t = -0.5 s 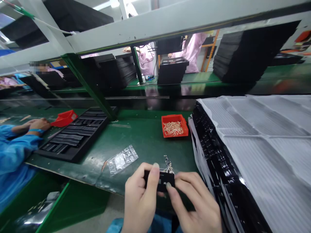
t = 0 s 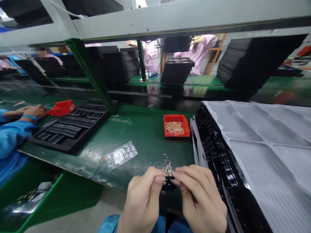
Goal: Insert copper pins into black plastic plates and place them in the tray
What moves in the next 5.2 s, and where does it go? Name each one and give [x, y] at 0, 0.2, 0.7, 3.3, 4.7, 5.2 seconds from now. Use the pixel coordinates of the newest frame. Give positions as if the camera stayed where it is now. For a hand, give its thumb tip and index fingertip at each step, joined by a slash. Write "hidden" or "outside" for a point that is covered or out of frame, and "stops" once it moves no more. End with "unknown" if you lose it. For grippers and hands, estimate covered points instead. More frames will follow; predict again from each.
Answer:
black plastic plate: [168, 183] [169, 181] [167, 188] [180, 208] hidden hidden
left hand: [162, 175]/[170, 185] [165, 187]/[170, 181] [166, 208]/[172, 187] unknown
right hand: [182, 176]/[174, 176] [179, 177]/[176, 181] [182, 193]/[181, 196] [197, 201]/[187, 216] unknown

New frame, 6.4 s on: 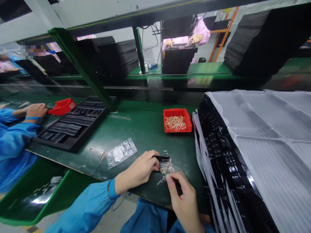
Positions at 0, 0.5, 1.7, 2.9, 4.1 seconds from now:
black plastic plate: [161, 158] [160, 160] [153, 160] [139, 142] [160, 158]
copper pin: hidden [156, 174] [157, 170] [167, 149] [170, 154]
left hand: [154, 165]/[157, 170] [153, 166]/[155, 172] [152, 165]/[156, 169] [137, 154]/[142, 146] [161, 159]/[164, 156]
right hand: [169, 178]/[166, 180] [164, 176]/[156, 177] [163, 174]/[158, 177] [170, 151]/[168, 156] [169, 156]/[167, 159]

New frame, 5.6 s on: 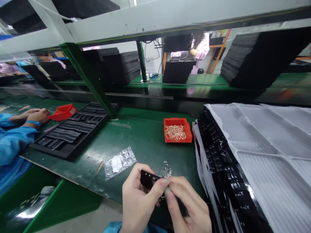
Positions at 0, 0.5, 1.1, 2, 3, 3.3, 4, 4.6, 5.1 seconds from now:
black plastic plate: [152, 179] [163, 187] [157, 180] [154, 193] [163, 196] [162, 200] [155, 213] [162, 208] [160, 216]
left hand: [163, 174]/[152, 179] [156, 172]/[163, 179] [152, 176]/[158, 177] [151, 209]/[154, 201] [160, 207]/[163, 206] [160, 206]/[162, 208] [151, 232]/[154, 219] [155, 210]/[160, 213] outside/[165, 223]
right hand: [170, 190]/[162, 193] [176, 181]/[168, 179] [169, 176]/[164, 184] [169, 192]/[167, 191] [178, 192]/[172, 200] [179, 194]/[173, 204] [172, 206]/[166, 214] [176, 208]/[168, 215] [182, 213]/[178, 213]

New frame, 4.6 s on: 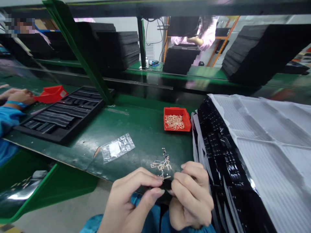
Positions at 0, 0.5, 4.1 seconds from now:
black plastic plate: [164, 185] [165, 191] [179, 184]
left hand: [158, 187]/[164, 189] [169, 216]/[170, 196] [167, 197]/[177, 194]
right hand: [177, 185]/[169, 191] [187, 188]/[181, 189] [189, 177]/[186, 191]

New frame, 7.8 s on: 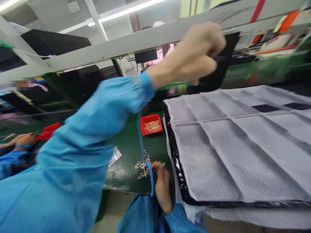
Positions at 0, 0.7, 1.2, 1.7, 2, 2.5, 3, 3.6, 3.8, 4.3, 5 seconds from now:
black plastic plate: hidden [118, 161] [119, 166] [126, 164] [126, 164] [126, 162] [121, 161] [103, 157] [82, 152] [102, 156] [128, 153]
copper pin: hidden hidden hidden hidden hidden [133, 165] [131, 165] [111, 161] [113, 163] [118, 170] [135, 146]
left hand: [205, 58]/[193, 76] [121, 162]/[126, 160] [124, 169]/[125, 165] [124, 162]/[129, 175] [126, 164]/[127, 173] [127, 165]/[128, 171] [125, 167]/[127, 160] [103, 158]/[107, 160] [80, 153]/[87, 154] [113, 170]/[109, 154] [130, 153]/[132, 148]
right hand: [154, 164]/[151, 164] [141, 164]/[140, 165] [146, 166]/[140, 170] [134, 167]/[127, 171] [135, 167]/[131, 161] [139, 165]/[135, 170] [136, 167]/[131, 167] [131, 162]/[125, 163] [145, 137]/[145, 133] [119, 162]/[119, 175] [132, 146]/[133, 152]

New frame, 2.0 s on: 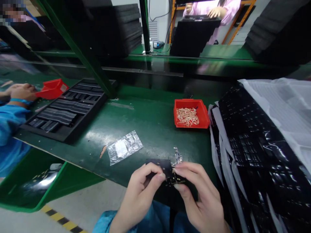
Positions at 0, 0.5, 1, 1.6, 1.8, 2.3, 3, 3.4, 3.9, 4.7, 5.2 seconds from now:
black plastic plate: [159, 168] [158, 164] [155, 166] [127, 152] [96, 143] [130, 157] [168, 156] [169, 155] [171, 156] [177, 161] [173, 160]
copper pin: hidden [172, 174] [172, 177] [140, 162] [145, 169] [161, 192] [182, 149] [182, 149] [184, 149] hidden hidden
left hand: [163, 172]/[162, 184] [161, 170]/[162, 180] [162, 176]/[168, 169] [128, 156]/[132, 157] [93, 148]/[103, 146] [156, 196]/[139, 153] [173, 159]/[170, 146] [174, 158]/[177, 151] [174, 160]/[179, 149] [169, 155]/[179, 156] [157, 150]/[168, 158]
right hand: [179, 182]/[174, 173] [184, 180]/[178, 186] [178, 180]/[172, 180] [173, 173]/[164, 174] [192, 134]/[190, 127] [165, 181]/[156, 194] [178, 150]/[176, 157] [179, 149]/[177, 156] [180, 150]/[178, 155] [184, 158]/[181, 162] [192, 163]/[197, 157]

